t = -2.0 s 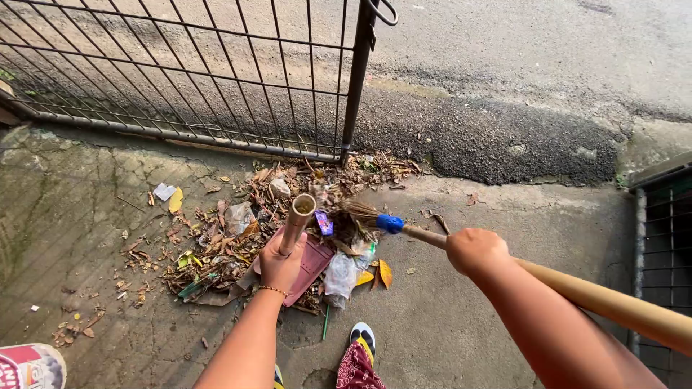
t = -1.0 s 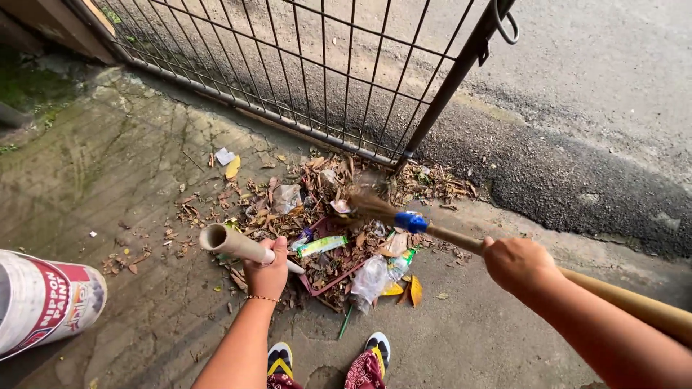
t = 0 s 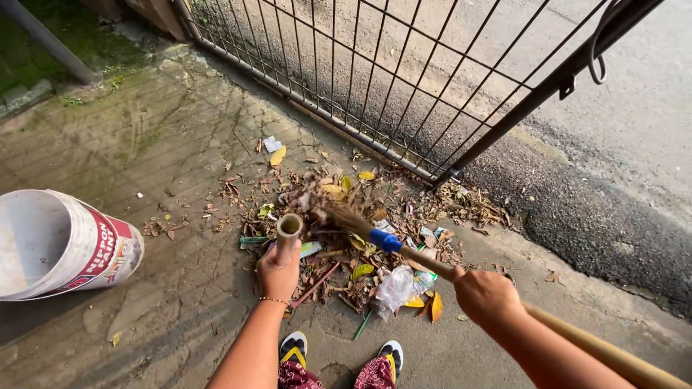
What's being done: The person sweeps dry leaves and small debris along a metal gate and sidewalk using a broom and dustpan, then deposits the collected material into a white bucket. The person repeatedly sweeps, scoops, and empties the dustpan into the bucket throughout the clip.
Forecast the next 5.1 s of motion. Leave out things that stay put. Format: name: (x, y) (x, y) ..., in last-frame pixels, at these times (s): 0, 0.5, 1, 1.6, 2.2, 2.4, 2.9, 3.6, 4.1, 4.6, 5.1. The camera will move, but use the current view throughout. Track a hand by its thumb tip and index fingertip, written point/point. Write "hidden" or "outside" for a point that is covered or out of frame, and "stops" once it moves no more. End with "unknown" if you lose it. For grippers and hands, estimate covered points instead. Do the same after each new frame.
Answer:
stick broom with blue collar: (409, 253) (437, 276) (521, 374) (386, 334) (353, 348) (358, 341) (341, 250) (36, 307) (39, 311) (22, 280) (40, 287)
pink long-handled dustpan: (308, 270) (298, 283) (259, 304) (264, 305) (230, 308) (213, 327) outside hidden outside outside outside
pile of dry leaves and litter: (335, 232) (326, 247) (308, 263) (292, 273) (268, 273) (245, 278) (124, 296) outside outside outside outside
green snack wrapper: hidden hidden hidden (337, 270) (288, 299) (282, 300) (221, 308) (138, 346) stops
left hand: (298, 243)/(295, 261) (292, 247)/(279, 267) (261, 274)/(239, 294) (271, 277)/(252, 291) (204, 262)/(207, 279) (134, 287)/(140, 313) outside unknown
right hand: (464, 283)/(465, 281) (537, 347)/(533, 310) outside outside outside outside/(436, 388) (465, 289)/(449, 254) (208, 325)/(188, 270) (173, 312)/(157, 276) (184, 321)/(170, 270) (199, 297)/(182, 266)

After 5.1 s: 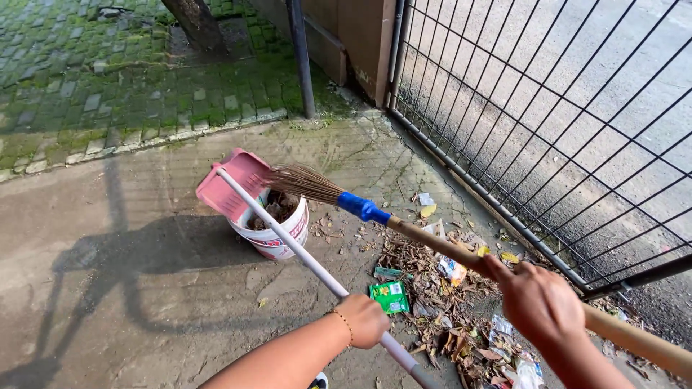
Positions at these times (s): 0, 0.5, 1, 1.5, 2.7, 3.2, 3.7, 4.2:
stick broom with blue collar: (395, 223) (551, 316) outside outside (583, 305) (490, 359) (620, 381) (506, 376)
pink long-handled dustpan: (232, 185) (281, 190) (400, 276) (391, 326) (402, 315) (392, 323) stops
pile of dry leaves and litter: (276, 207) (276, 207) (276, 207) (459, 305) (449, 282) (414, 293) (433, 305) (420, 309)
left hand: (377, 334)/(371, 335) (514, 279)/(508, 282) (531, 253)/(500, 260) (452, 304)/(433, 309) (370, 269)/(363, 288) (383, 275)/(377, 293) (404, 279)/(393, 298) (410, 280)/(402, 293)
right hand: (508, 278)/(489, 252) outside/(651, 364) outside outside (630, 360)/(628, 374) outside outside outside

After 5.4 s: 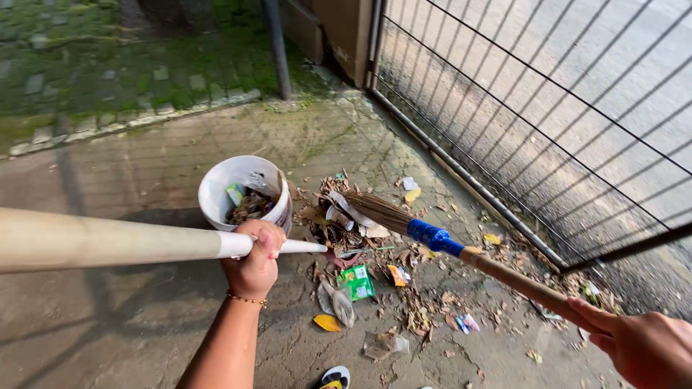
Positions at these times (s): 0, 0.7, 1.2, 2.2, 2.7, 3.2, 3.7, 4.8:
stick broom with blue collar: (467, 255) (355, 219) (376, 236) (367, 209) (344, 223) (339, 203) (378, 209) (402, 252)
pink long-handled dustpan: (344, 232) (185, 231) (186, 198) (194, 183) (221, 177) (187, 197) (180, 178) (145, 295)
pile of dry leaves and litter: (346, 216) (201, 212) (213, 207) (364, 288) stops
left hand: (265, 233)/(269, 257) (168, 191)/(170, 203) (348, 352)/(336, 350) (325, 231)/(321, 239) (308, 230)/(306, 234) (209, 127)/(187, 155) (287, 169)/(270, 183) outside
right hand: (591, 333)/(576, 295) (461, 273)/(442, 244) (471, 287)/(460, 258) (500, 240)/(470, 213) (430, 250)/(430, 242) (443, 234)/(459, 246) (490, 228)/(457, 209) (477, 270)/(467, 265)

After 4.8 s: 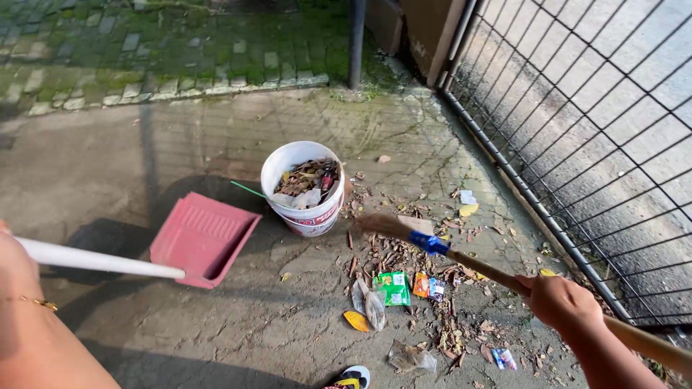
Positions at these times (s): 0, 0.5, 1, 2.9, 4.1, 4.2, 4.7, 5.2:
stick broom with blue collar: (454, 255) (357, 276) (538, 289) (570, 328) outside outside outside outside
pink long-handled dustpan: (203, 240) (240, 318) (319, 303) (419, 207) (462, 288) (456, 287) (460, 297) (444, 288)
pile of dry leaves and litter: (416, 281) (416, 281) (431, 265) (466, 241) (515, 293) (515, 293) (504, 284) (439, 291)
green snack wrapper: (391, 289) (391, 289) (423, 290) hidden (478, 324) stops
left hand: outside/(0, 238) (195, 256)/(193, 274) (304, 252)/(296, 267) (426, 216)/(413, 227) (449, 258)/(441, 264) (443, 261)/(434, 266) (470, 265)/(456, 271) (466, 255)/(446, 265)
right hand: (537, 292)/(524, 285) (442, 300)/(432, 285) (670, 335)/(635, 316) outside outside outside outside outside

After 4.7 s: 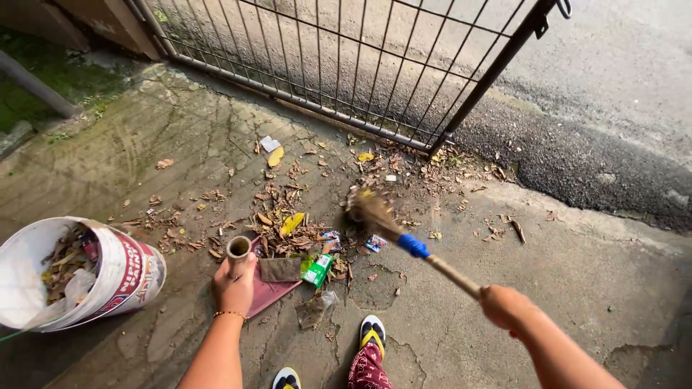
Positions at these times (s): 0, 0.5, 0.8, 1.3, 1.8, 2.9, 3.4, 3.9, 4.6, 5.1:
stick broom with blue collar: (432, 260) (354, 303) (378, 267) (342, 240) (295, 117) (313, 215) (323, 173) (251, 148) (218, 200) (204, 228)
pink long-handled dustpan: (268, 283) (246, 293) (234, 295) (230, 293) (219, 263) (223, 272) (159, 279) outside outside outside
pile of dry leaves and litter: (303, 232) (257, 290) (258, 276) (238, 262) (238, 262) (212, 261) (174, 259) outside outside outside
green snack wrapper: (318, 269) (318, 269) (318, 269) (277, 315) (270, 276) (268, 280) (216, 279) (65, 290) outside outside
left hand: (252, 255)/(251, 266) (239, 253)/(233, 274) (207, 260)/(205, 287) (131, 292)/(153, 301) (162, 290)/(175, 301) (174, 278)/(187, 286) outside unknown
right hand: (487, 300)/(481, 307) (433, 339)/(422, 320) (435, 304)/(435, 291) (421, 268)/(408, 243) (340, 122)/(343, 123) (373, 196)/(367, 196) (417, 151)/(394, 136) (367, 135)/(345, 119) (324, 194)/(306, 172) (321, 199)/(290, 197)

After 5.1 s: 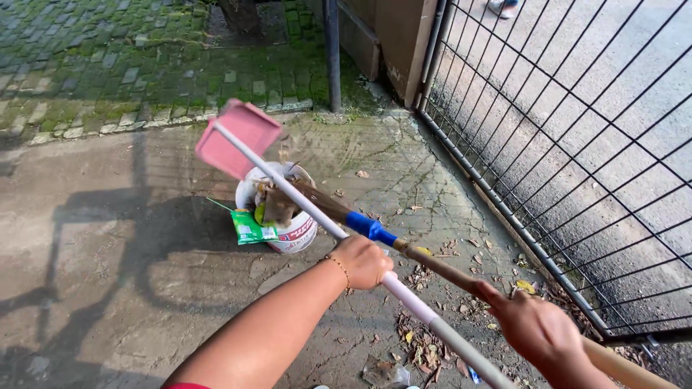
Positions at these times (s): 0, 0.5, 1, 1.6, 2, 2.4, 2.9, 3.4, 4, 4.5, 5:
stick broom with blue collar: (401, 246) (356, 216) (318, 225) (437, 204) (544, 265) (572, 350) outside outside outside outside outside
pink long-handled dustpan: (239, 139) (194, 143) (161, 316) (287, 314) (334, 297) (352, 288) (390, 292) (473, 350) outside outside outside
pile of dry leaves and litter: (276, 203) (284, 188) (274, 222) (301, 190) (301, 190) (301, 190) (301, 190) (301, 190) hidden hidden hidden
left hand: (382, 275)/(379, 276) (317, 232)/(310, 234) (129, 291)/(128, 320) (256, 270)/(245, 293) (316, 256)/(309, 270) (349, 256)/(334, 268) (392, 253)/(375, 262) (460, 274)/(441, 290) (525, 353)/(506, 368) outside outside
right hand: (506, 306)/(479, 280) (411, 236)/(413, 246) (336, 240)/(339, 238) (561, 240)/(577, 234) (665, 357)/(674, 358) outside outside outside outside outside outside

